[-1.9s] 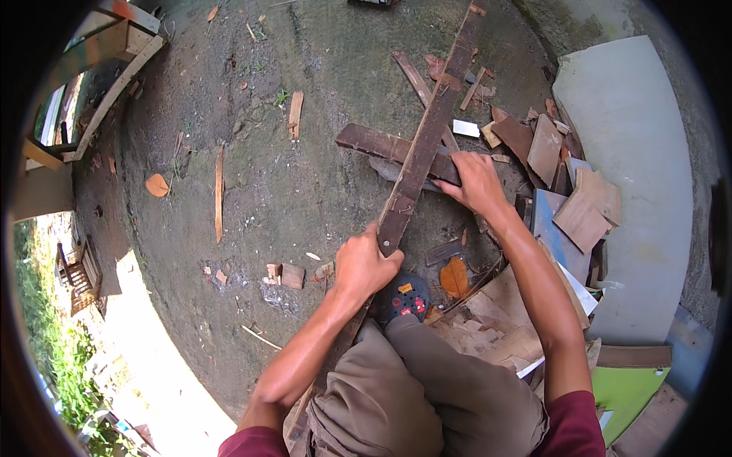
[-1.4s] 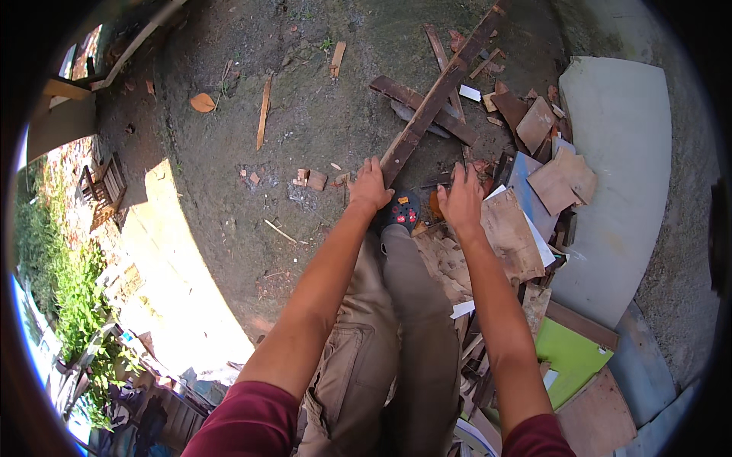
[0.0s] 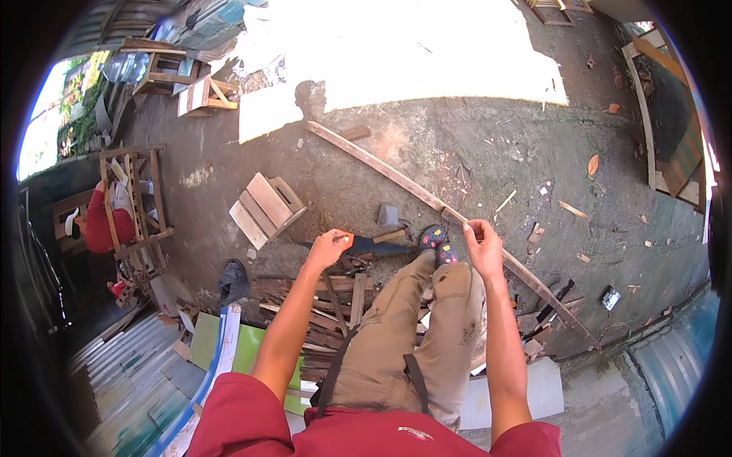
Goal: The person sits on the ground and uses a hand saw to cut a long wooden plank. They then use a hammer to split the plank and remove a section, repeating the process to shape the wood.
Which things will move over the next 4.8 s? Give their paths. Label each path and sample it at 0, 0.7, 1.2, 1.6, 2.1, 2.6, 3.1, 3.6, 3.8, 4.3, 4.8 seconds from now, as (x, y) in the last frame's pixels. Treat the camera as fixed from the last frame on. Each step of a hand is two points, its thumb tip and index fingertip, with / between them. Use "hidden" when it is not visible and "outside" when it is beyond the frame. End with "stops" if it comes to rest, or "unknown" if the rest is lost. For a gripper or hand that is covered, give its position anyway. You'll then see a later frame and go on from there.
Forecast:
long light wooden plank: (403, 181) (388, 151) (388, 151) (388, 151) (390, 171) (403, 185) (412, 188) (415, 186) (416, 186) (412, 180) (420, 184)
long dark wooden plank: (526, 276) (515, 252) (515, 252) (515, 252) (481, 236) (475, 237) (475, 238) (474, 237) (476, 240) (476, 235) (478, 240)
claw hammer with wooden handle: (393, 235) (393, 235) (393, 235) (393, 235) (393, 235) (393, 235) (393, 235) (405, 235) (406, 237) (418, 243) (445, 258)
left hand: (348, 238)/(343, 235) (351, 209)/(354, 208) (311, 154)/(313, 154) (342, 145)/(331, 150) (362, 134)/(361, 118) (364, 127)/(367, 117) (369, 132)/(369, 122) (387, 171)/(400, 160) (388, 171)/(400, 161) (388, 173)/(399, 158) (393, 176)/(403, 160)
right hand: (468, 227)/(471, 226) (431, 220)/(433, 226) (377, 178)/(383, 182) (387, 204)/(401, 200) (379, 178)/(392, 164) (382, 171)/(389, 167) (388, 168)/(394, 164) (393, 236)/(400, 242) (399, 235)/(400, 241) (413, 269)/(434, 256) (437, 256)/(440, 250)

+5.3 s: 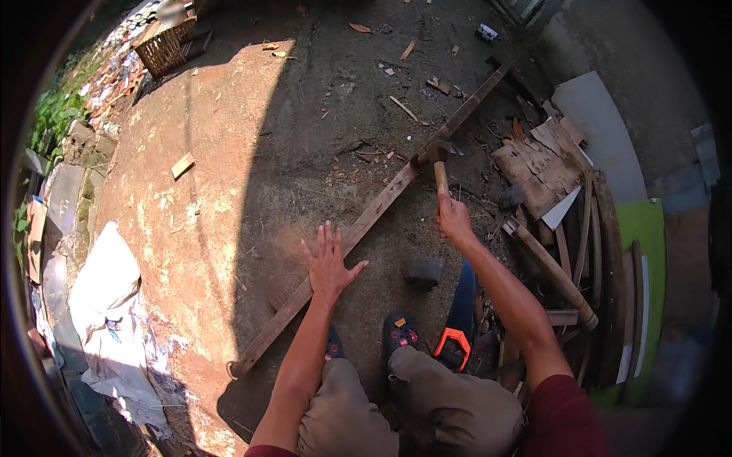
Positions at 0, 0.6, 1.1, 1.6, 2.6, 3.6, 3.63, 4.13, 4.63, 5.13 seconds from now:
long light wooden plank: (372, 214) (370, 205) (372, 197) (375, 203) (378, 184) (371, 195) stops
long dark wooden plank: (469, 105) (451, 97) (454, 96) (466, 106) (451, 99) (444, 105) (445, 103) (457, 106) (457, 106) (449, 103)
claw hammer with wooden handle: (440, 175) (462, 145) (446, 227) (443, 233) stops
left hand: (365, 260)/(333, 227) (351, 252)/(336, 234) (342, 254)/(328, 238) (337, 257)/(321, 241) (325, 240)/(315, 237) (326, 244)/(314, 241) (326, 244)/(314, 241) (339, 251)/(318, 241) (342, 253)/(320, 242) (333, 245)/(316, 240)
right hand: (442, 184)/(441, 209) (470, 174)/(462, 174) (449, 244)/(452, 263) (439, 241)/(441, 261) (439, 245)/(441, 262) stops

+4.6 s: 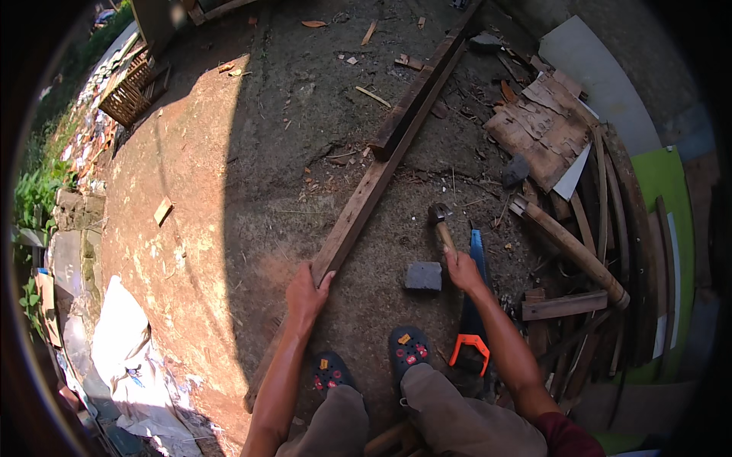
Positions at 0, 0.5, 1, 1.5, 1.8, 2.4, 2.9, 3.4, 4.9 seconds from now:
long dark wooden plank: (426, 82) (415, 81) (409, 81) (406, 81) (405, 82) (406, 82) (406, 80) (408, 79) (428, 79)
left hand: (333, 272)/(309, 263) (321, 266)/(306, 262) (319, 265)/(302, 265) (318, 266)/(298, 261) (331, 284)/(301, 250) (318, 289)/(298, 250) (318, 289)/(297, 251) (317, 289)/(297, 250) (328, 280)/(309, 262)
right hand: (445, 248)/(453, 263) (445, 248)/(453, 264) (446, 248)/(453, 262) (447, 249)/(453, 262) (448, 250)/(455, 262) (447, 250)/(453, 263) (445, 250)/(453, 264) (446, 249)/(453, 263) (451, 260)/(458, 278)

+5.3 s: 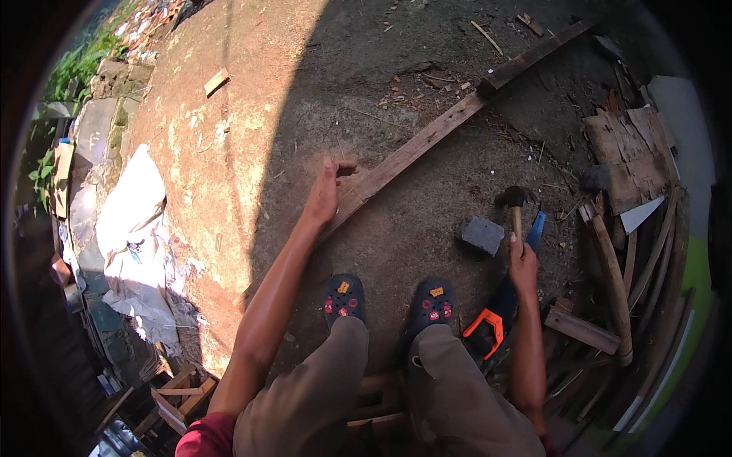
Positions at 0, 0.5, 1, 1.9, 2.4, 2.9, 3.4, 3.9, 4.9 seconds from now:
long light wooden plank: (412, 150) (413, 151) (416, 147) (399, 157) (386, 126) (419, 100) (442, 133) (428, 139) (414, 119)
long dark wooden plank: (543, 48) (542, 47) (537, 52) (533, 39) (544, 40) (554, 42) (563, 44) (556, 51) (536, 42)
claw hammer with wooden handle: (517, 219) (526, 227) (523, 235) (523, 235) (523, 235) (523, 235) (523, 235) (523, 235) (510, 226)
grey rectangular stone block: (482, 235) (482, 235) (481, 233) (421, 231) stops
short brown wood block: (349, 183) hidden hidden (313, 259) (313, 259) (313, 259) hidden hidden hidden
left hand: (339, 165)/(352, 168) (365, 208)/(348, 192) (366, 210)/(347, 187) (342, 208)/(327, 198) (327, 200)/(305, 173) (316, 214)/(311, 191) (340, 256)/(366, 253) (347, 239)/(361, 250) (372, 195)/(354, 153)
right hand: (513, 237)/(514, 252) (501, 247)/(525, 231) (477, 252)/(504, 223) (490, 261)/(495, 265) (482, 264)/(485, 265) (490, 259)/(491, 265) (440, 233)/(447, 221) (499, 254)/(509, 249) (498, 233)/(508, 232)

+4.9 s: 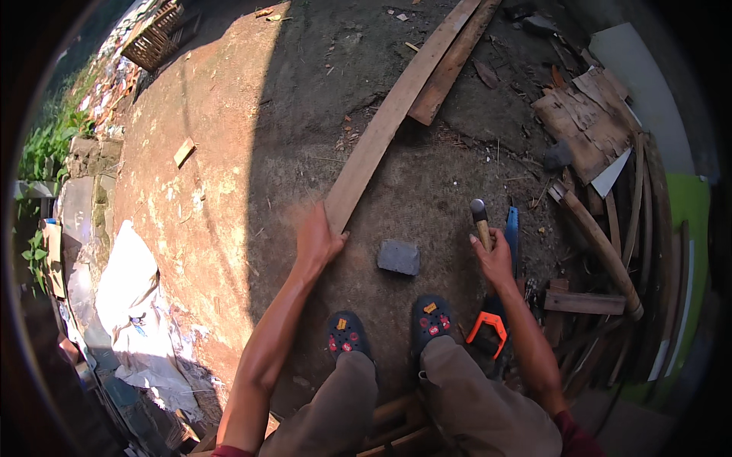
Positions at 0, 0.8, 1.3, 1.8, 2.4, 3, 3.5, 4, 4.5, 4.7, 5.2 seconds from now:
long light wooden plank: (368, 154) (365, 166) (372, 157) (376, 142) (430, 37) (413, 68) (411, 92) (432, 99) (446, 82) (445, 84) (438, 89)
long dark wooden plank: (463, 48) (439, 114) (439, 114) (439, 114) (439, 114) (439, 114) (439, 114) (466, 93) (459, 76) (461, 66) (458, 59)
claw hammer with wooden handle: (483, 228) (476, 216) (466, 201) (552, 313) (680, 180) (562, 35) (562, 38) (547, 19) (512, 54) (503, 40) outside
left hand: (347, 234)/(321, 199) (325, 270)/(302, 240) (354, 210)/(330, 191) (319, 272)/(297, 253) (456, 48)/(429, 69) (447, 37)/(415, 41) (457, 57)/(426, 64) (474, 71)/(453, 67) (471, 64)/(452, 59) (473, 58)/(453, 54) (467, 63)/(443, 60)
right hand: (472, 239)/(483, 234) (466, 221)/(465, 223) (459, 208)/(464, 206) (543, 303)/(534, 309) (667, 195)/(667, 199) (562, 46)/(565, 55) (576, 52)/(578, 60) (558, 32)/(558, 38) (513, 63)/(514, 70) (503, 46)/(504, 57) outside/(511, 10)

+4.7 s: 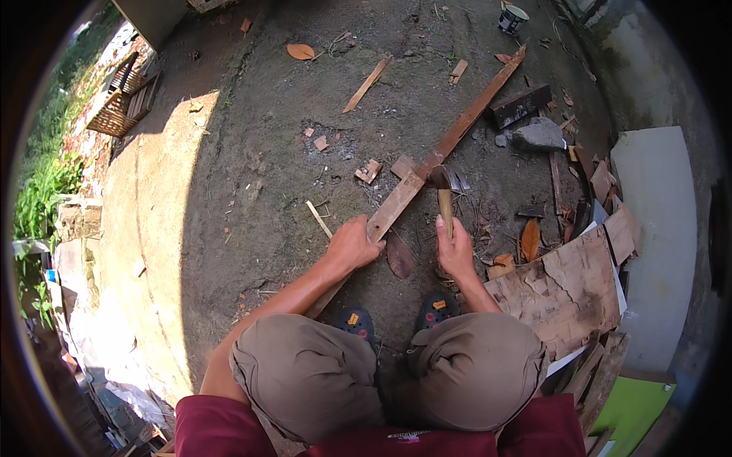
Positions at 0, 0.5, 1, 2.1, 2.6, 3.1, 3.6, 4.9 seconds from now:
long light wooden plank: (323, 295) (318, 295) (297, 296) (311, 296) (304, 297) (274, 298) (269, 297) (265, 311)
long dark wooden plank: (429, 166) (421, 163) (404, 153) (417, 170) (417, 172) (385, 190) stops
claw hammer with wooden handle: (445, 203) (472, 134) (506, 50) (530, 140) (527, 165) (450, 207) (443, 243) (424, 256)
left hand: (383, 242)/(362, 227) (369, 251)/(349, 232) (349, 250)/(328, 232) (355, 266)/(340, 243) (346, 270)/(330, 244) (316, 259)/(324, 247) (318, 235)/(316, 231) (344, 237)/(309, 226)
right hand: (439, 219)/(441, 227) (469, 162)/(460, 175) (502, 95)/(486, 124) (487, 175)/(470, 183) (501, 203)/(472, 207) (453, 231)/(450, 255) (446, 261)/(446, 282) (414, 267)/(422, 274)

